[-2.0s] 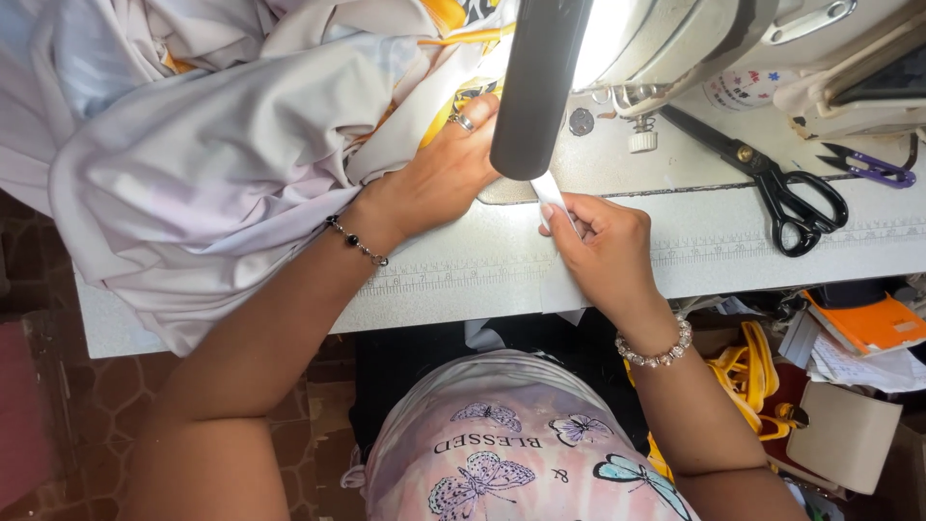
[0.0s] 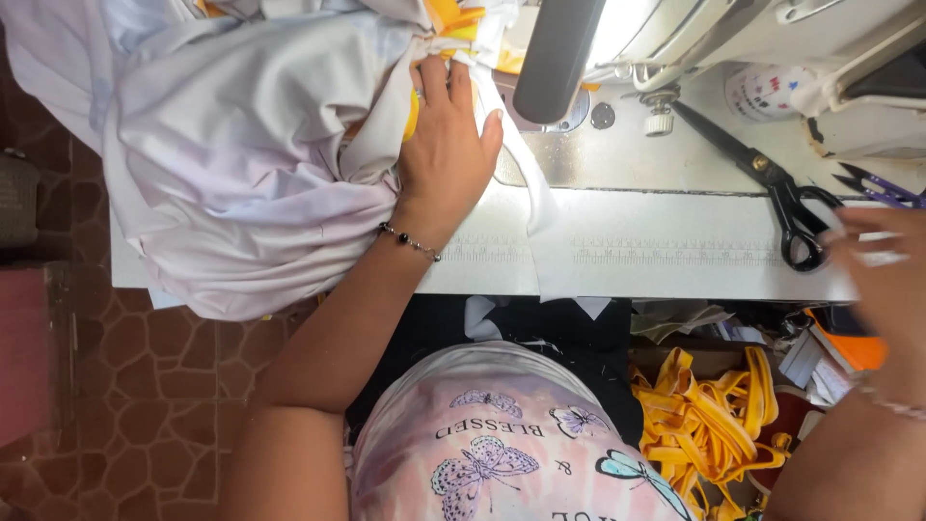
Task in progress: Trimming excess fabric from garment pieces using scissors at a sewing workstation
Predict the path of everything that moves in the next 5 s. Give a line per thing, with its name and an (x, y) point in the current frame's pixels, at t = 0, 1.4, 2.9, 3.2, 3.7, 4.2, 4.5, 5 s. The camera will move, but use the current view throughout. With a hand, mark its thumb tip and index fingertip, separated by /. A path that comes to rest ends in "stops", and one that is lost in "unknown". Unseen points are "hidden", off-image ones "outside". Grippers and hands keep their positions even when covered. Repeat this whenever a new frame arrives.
large black tailor scissors: (767, 169) (593, 218) (682, 305) (674, 291) (664, 268) (653, 255) (658, 264) (617, 377)
white and yellow jersey: (275, 159) (288, 168) (300, 186) (307, 177) (321, 174) (317, 176) (314, 175) (305, 170)
left hand: (496, 115)/(452, 67) (492, 137)/(470, 87) (510, 265)/(512, 259) (526, 268)/(515, 256) (533, 271)/(520, 252) (536, 276)/(525, 254) (540, 297)/(526, 251) (508, 267)/(512, 265)

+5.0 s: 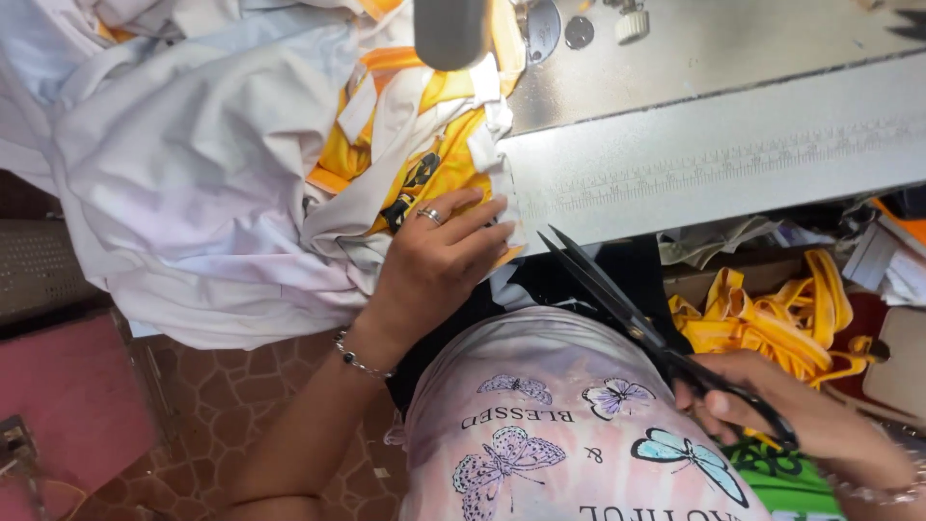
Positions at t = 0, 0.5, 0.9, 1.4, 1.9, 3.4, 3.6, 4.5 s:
large black tailor scissors: (647, 333) (592, 326) (606, 321) (626, 354) (596, 309) (607, 308) (609, 305) (675, 276)
white and yellow jersey: (260, 188) (282, 188) (274, 191) (279, 188) (281, 191) (265, 194) (265, 197) (278, 203)
left hand: (504, 237)/(508, 234) (539, 255)/(538, 260) (539, 316)/(548, 309) (534, 198)/(537, 134) (547, 239)/(525, 160) (533, 196)/(529, 166) (531, 198)/(527, 166) (535, 209)/(532, 177)
right hand: (697, 394)/(696, 420) (591, 385)/(610, 408) (606, 380)/(616, 416) (689, 398)/(657, 444) (605, 370)/(617, 398) (612, 372)/(635, 407) (612, 368)/(636, 400) (672, 348)/(718, 382)

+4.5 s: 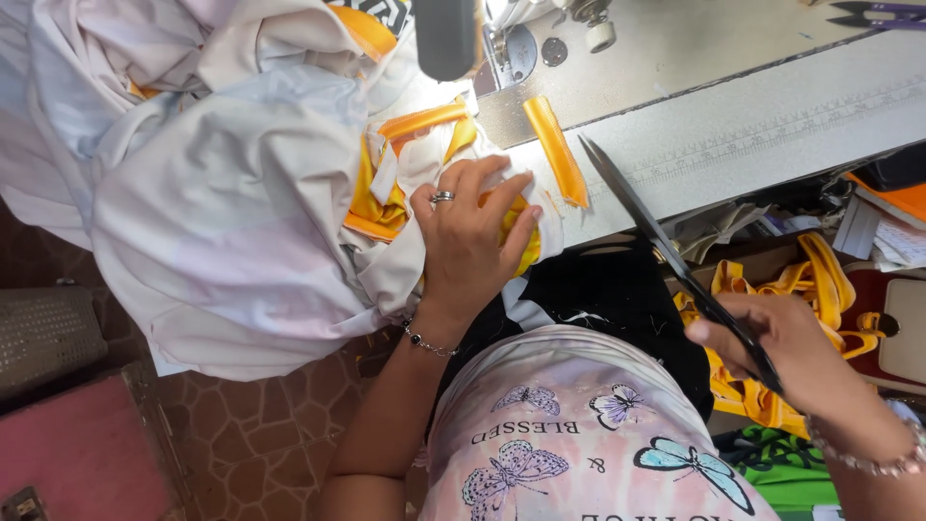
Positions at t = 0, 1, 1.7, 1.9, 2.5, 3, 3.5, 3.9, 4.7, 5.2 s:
large black tailor scissors: (674, 260) (683, 242) (712, 299) (692, 307) (679, 301) (670, 287) (704, 313) (644, 289) (663, 291) (639, 260)
white and yellow jersey: (297, 224) (302, 234) (309, 245) (299, 241) (313, 235) (327, 216) (325, 210) (329, 231) (318, 228) (312, 221)
short yellow trim strip: hidden hidden (526, 215) (524, 217) (539, 129) (569, 151) stops
left hand: (535, 209)/(528, 178) (535, 229)/(530, 224) (497, 235)/(507, 225) (459, 186)/(457, 154) (524, 171)/(513, 153) (549, 178)/(525, 162) (554, 207)/(555, 167) (558, 223)/(524, 161) (554, 232)/(508, 186) (555, 230)/(508, 194)
right hand: (681, 329)/(730, 357) (683, 298)/(766, 312) (759, 371)/(796, 378) (729, 373)/(768, 377) (710, 358)/(778, 363) (698, 342)/(771, 368) (748, 373)/(769, 396) (674, 342)/(706, 368) (693, 332)/(736, 362) (665, 317)/(732, 317)

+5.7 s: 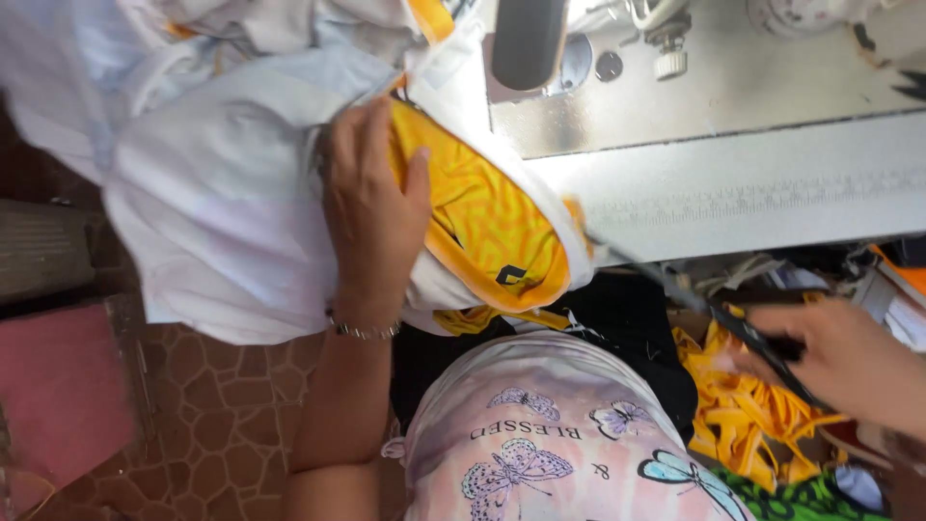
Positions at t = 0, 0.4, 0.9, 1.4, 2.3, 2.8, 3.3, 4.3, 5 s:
large black tailor scissors: (692, 297) (710, 366) (665, 385) (608, 338) (726, 209) (723, 234) (635, 357) (534, 359) (796, 131)
white and yellow jersey: (318, 210) (298, 242) (300, 341) (272, 343) (271, 407) (378, 391) (357, 442) stops
white and yellow jersey with black lettering: (304, 26) (304, 26) (304, 26) (304, 26) (304, 26) (304, 26) (441, 203) (434, 211) (410, 140)
short yellow trim strip: (577, 220) (544, 297) stops
left hand: (426, 150)/(402, 111) (433, 107)/(423, 106) (462, 380)/(469, 350) (441, 406)/(431, 335) outside/(250, 487) (362, 362)/(347, 345) (436, 338)/(411, 330) (417, 339)/(423, 345) (446, 309)/(461, 323)
right hand: (718, 367)/(762, 368) (759, 418)/(806, 420) (721, 422)/(749, 410) (686, 376)/(719, 351) (785, 274)/(807, 263) (773, 292)/(795, 282) (696, 414)/(718, 409) (595, 409)/(644, 397) (772, 199)/(816, 199)

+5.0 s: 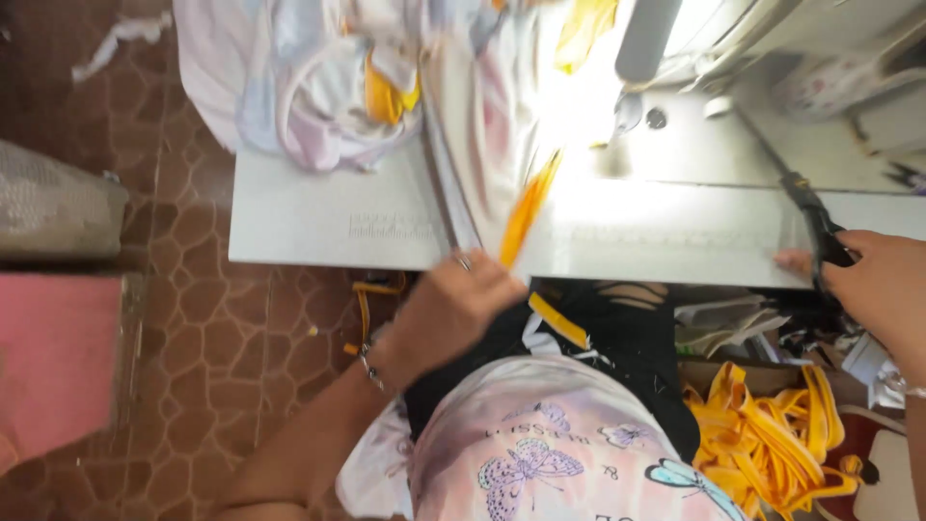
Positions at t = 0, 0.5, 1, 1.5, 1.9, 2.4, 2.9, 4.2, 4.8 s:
large black tailor scissors: (803, 195) (819, 169) (819, 169) (819, 169) (819, 169) (819, 169) (819, 169) (819, 169) (806, 195)
white and yellow jersey with black lettering: (499, 145) (546, 203) (461, 240) (496, 229) (506, 253) (488, 220) (453, 232) (470, 200) (478, 204)
left hand: (507, 283)/(519, 296) (587, 101)/(581, 59) (393, 191)/(406, 185) (465, 173)/(505, 142) (475, 203)/(487, 152) (384, 130)/(385, 102) (553, 90)/(556, 120) (623, 243)/(634, 202) (605, 217)/(598, 223)
right hand: (781, 251)/(818, 259) (579, 301)/(582, 324) (586, 300)/(582, 280) (668, 271)/(668, 262) (696, 218)/(703, 206) (696, 210)/(695, 201) (637, 322)/(634, 311) (755, 273)/(753, 268) (806, 280)/(816, 266)

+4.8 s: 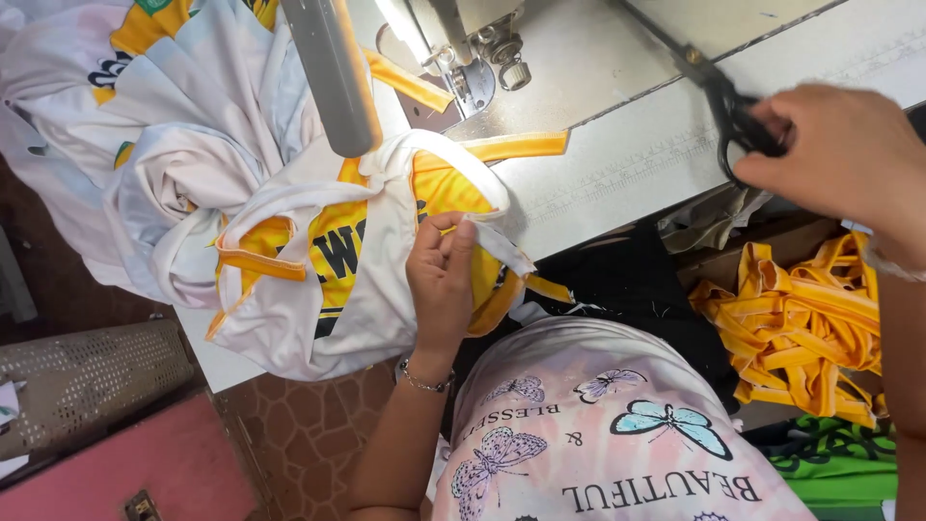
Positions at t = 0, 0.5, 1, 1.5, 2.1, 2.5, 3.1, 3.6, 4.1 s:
large black tailor scissors: (702, 69) (625, 302) (579, 278) (573, 280) (589, 301) (581, 278) (580, 280) (579, 280) (606, 260)
white and yellow jersey with black lettering: (362, 260) (355, 249) (348, 252) (351, 254) (353, 261) (349, 261) (347, 269) (347, 266) (343, 273)
short yellow trim strip: (518, 145) (518, 145) (518, 145) (518, 145) (518, 145) (518, 145) (518, 145) (518, 145) (527, 203)
left hand: (469, 227)/(471, 231) (525, 260)/(524, 256) (524, 262)/(521, 257) (521, 264)/(521, 259) (489, 221)/(460, 176) (494, 223)/(462, 180) (500, 236)/(461, 188) (498, 236)/(462, 188) (494, 240)/(456, 189)
right hand: (738, 167)/(751, 140) (673, 365)/(679, 372) (604, 349)/(635, 350) (600, 344)/(631, 361) (626, 360)/(650, 387) (598, 354)/(645, 356) (609, 340)/(651, 361) (600, 341)/(656, 355) (636, 322)/(699, 338)

